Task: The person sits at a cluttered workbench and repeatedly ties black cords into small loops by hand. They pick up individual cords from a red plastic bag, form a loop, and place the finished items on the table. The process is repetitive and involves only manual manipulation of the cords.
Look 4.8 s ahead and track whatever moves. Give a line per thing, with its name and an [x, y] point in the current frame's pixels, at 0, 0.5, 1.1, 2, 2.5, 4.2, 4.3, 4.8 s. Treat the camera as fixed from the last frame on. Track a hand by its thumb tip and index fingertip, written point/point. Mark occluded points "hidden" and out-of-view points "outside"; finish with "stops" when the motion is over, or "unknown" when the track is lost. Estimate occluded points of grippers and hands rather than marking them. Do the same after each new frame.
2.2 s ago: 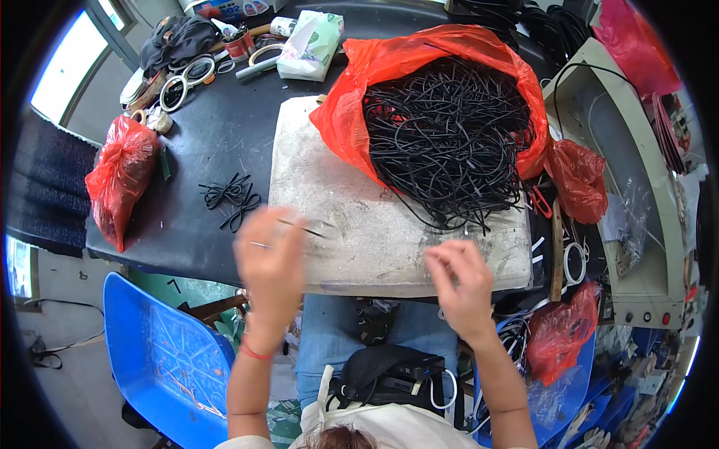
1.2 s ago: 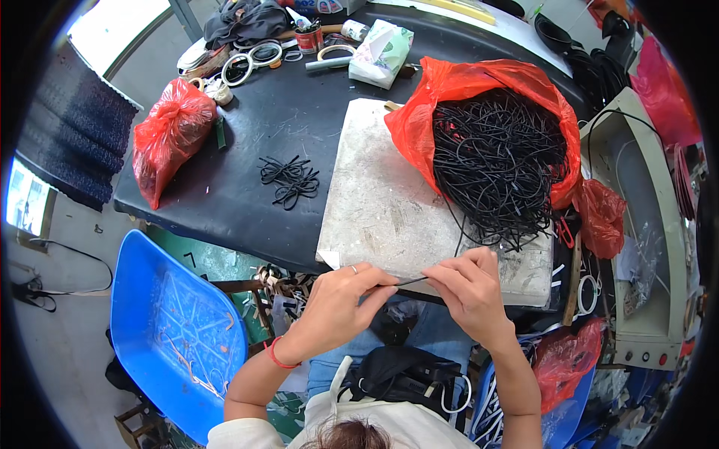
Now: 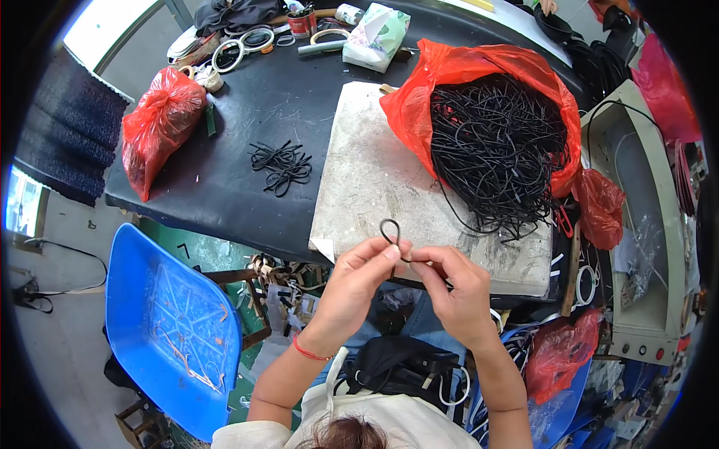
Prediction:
black cord: [395, 238] [409, 260] [421, 270] [415, 273] [421, 283] [427, 256] [415, 253] [429, 283]
left hand: [386, 244]/[402, 239] [403, 264]/[412, 265] [411, 282]/[419, 268] [408, 284]/[398, 255] [427, 304]/[425, 268] [421, 265]/[426, 256] [410, 262]/[422, 249] [429, 286]/[435, 285]
right hand: [423, 267]/[418, 254] [433, 275]/[425, 258] [439, 269]/[436, 255] [417, 276]/[420, 272] [435, 252]/[436, 255] [433, 279]/[424, 270] [438, 279]/[435, 274] [438, 268]/[434, 266]

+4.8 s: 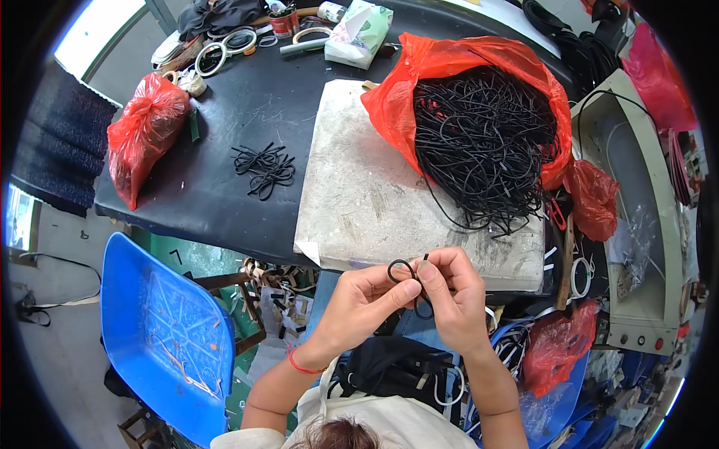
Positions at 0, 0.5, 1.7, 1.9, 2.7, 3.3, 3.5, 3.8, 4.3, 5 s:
black cord: [416, 283] [407, 261] [422, 280] [429, 281] [409, 258] [282, 181] [287, 170] stops
black cord: hidden hidden hidden hidden hidden [463, 225] [442, 203] [426, 251] [433, 221] [373, 248]
left hand: [415, 286]/[422, 285] [398, 266]/[407, 257] [417, 292]/[420, 284] [420, 295]/[421, 284] [387, 256]/[405, 248] [281, 189]/[275, 178] [293, 183]/[279, 157] [405, 261]/[412, 245] [404, 264]/[412, 259] [375, 239]/[385, 242]
right hand: [424, 267]/[421, 266] [431, 272]/[433, 262] [431, 259]/[435, 278] [437, 254]/[438, 274] [454, 251]/[420, 256] [470, 221]/[477, 208] [448, 212]/[451, 210] [437, 255]/[438, 250] [454, 236]/[461, 229] [426, 265]/[427, 253]

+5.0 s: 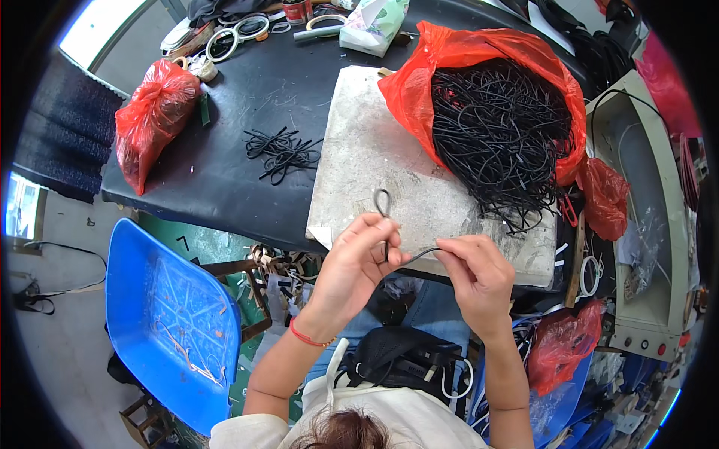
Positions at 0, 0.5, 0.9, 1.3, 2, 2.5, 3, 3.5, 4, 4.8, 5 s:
black cord: [388, 236] [412, 250] [426, 257] [413, 253] [414, 259] [429, 270] [443, 278] [426, 263] [418, 262] [425, 287] [431, 292]
left hand: [390, 227]/[400, 230] [407, 253]/[413, 259] [414, 264]/[424, 242] [402, 254]/[408, 243] [413, 278]/[407, 247] [425, 284]/[426, 276] [437, 295]/[443, 283] [422, 280]/[427, 274] [411, 267]/[415, 268] [427, 283]/[433, 286] [431, 287]/[437, 291]
right hand: [441, 255]/[442, 242] [442, 261]/[441, 247] [439, 263]/[434, 253] [423, 280]/[416, 272] [424, 264]/[426, 258] [435, 249]/[431, 251] [454, 242]/[452, 249] [441, 266]/[437, 262] [432, 282]/[423, 268] [440, 262]/[431, 263] [444, 256]/[437, 265]

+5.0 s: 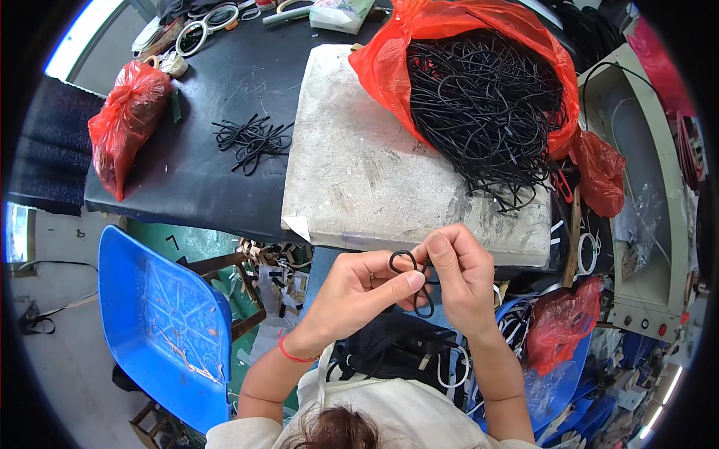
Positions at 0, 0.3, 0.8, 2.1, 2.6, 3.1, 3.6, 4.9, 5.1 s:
black cord: [418, 281] [401, 241] [425, 263] [412, 246] [411, 243] [416, 208] stops
left hand: [417, 275]/[425, 279] [395, 247]/[403, 240] [419, 273]/[421, 267] [401, 251]/[406, 249] [406, 243]/[408, 250] [372, 217]/[371, 207] [405, 249]/[425, 211] [407, 217]/[410, 201] [389, 230]/[381, 212]
right hand: [431, 241]/[424, 250] [456, 229]/[446, 237] [429, 247]/[435, 261] [425, 254]/[418, 246] [422, 262]/[415, 250] [444, 217]/[447, 211] [428, 251]/[430, 226] [431, 220]/[438, 213] [430, 225]/[438, 217]

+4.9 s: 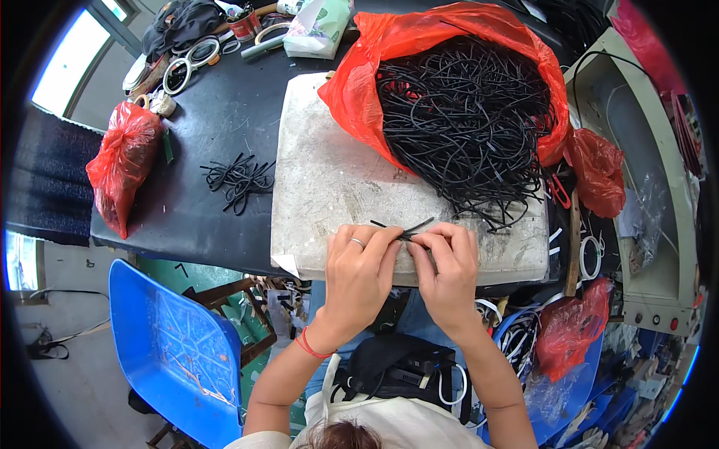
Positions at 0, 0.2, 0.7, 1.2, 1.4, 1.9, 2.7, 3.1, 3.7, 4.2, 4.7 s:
black cord: [403, 235] [405, 240] [402, 277] [397, 274] [383, 269] [397, 301] [400, 277] [398, 283] [401, 281] [410, 283] [399, 267]
left hand: [393, 245]/[395, 230] [374, 261]/[366, 244] [390, 286]/[394, 268] [387, 280]/[390, 266] [375, 272]/[381, 264] [394, 298]/[400, 300] [386, 286]/[392, 270] [385, 288]/[392, 274] [389, 290]/[396, 282] [400, 297]/[400, 287] [387, 273]/[395, 274]
right hand: [418, 247]/[424, 239] [417, 252]/[424, 243] [408, 288]/[405, 279] [408, 288]/[400, 277] [412, 287]/[405, 276] [407, 281]/[393, 278] [414, 271]/[408, 272] [409, 285]/[405, 282] [408, 279]/[407, 284] [414, 259]/[418, 280] [409, 274]/[403, 268]

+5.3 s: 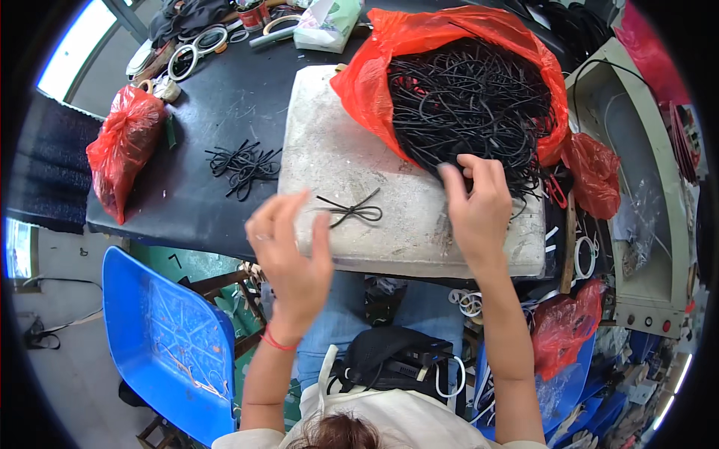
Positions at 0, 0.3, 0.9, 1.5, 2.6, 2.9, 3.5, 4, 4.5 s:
black cord: [351, 210] [351, 210] [351, 210] [351, 210] [374, 240] [376, 242] [320, 206] stops
black cord: [463, 174] [460, 235] [429, 288] [392, 235] [394, 271] [397, 277] [387, 257] [376, 227] [366, 247]
left hand: [326, 218]/[319, 201] [426, 266]/[431, 239] [401, 297]/[420, 292] [376, 277]/[390, 270] [367, 250]/[367, 235] [368, 249]/[368, 237] [375, 260]/[369, 226] [372, 273]/[382, 265] [370, 261]/[381, 254]
right hand: [455, 174]/[462, 165] [455, 245]/[456, 244] [451, 286]/[446, 270] [424, 251]/[431, 242] [383, 246]/[380, 240] [386, 251]/[380, 245] [408, 264]/[405, 246] [415, 244]/[418, 230] [388, 266]/[383, 252]

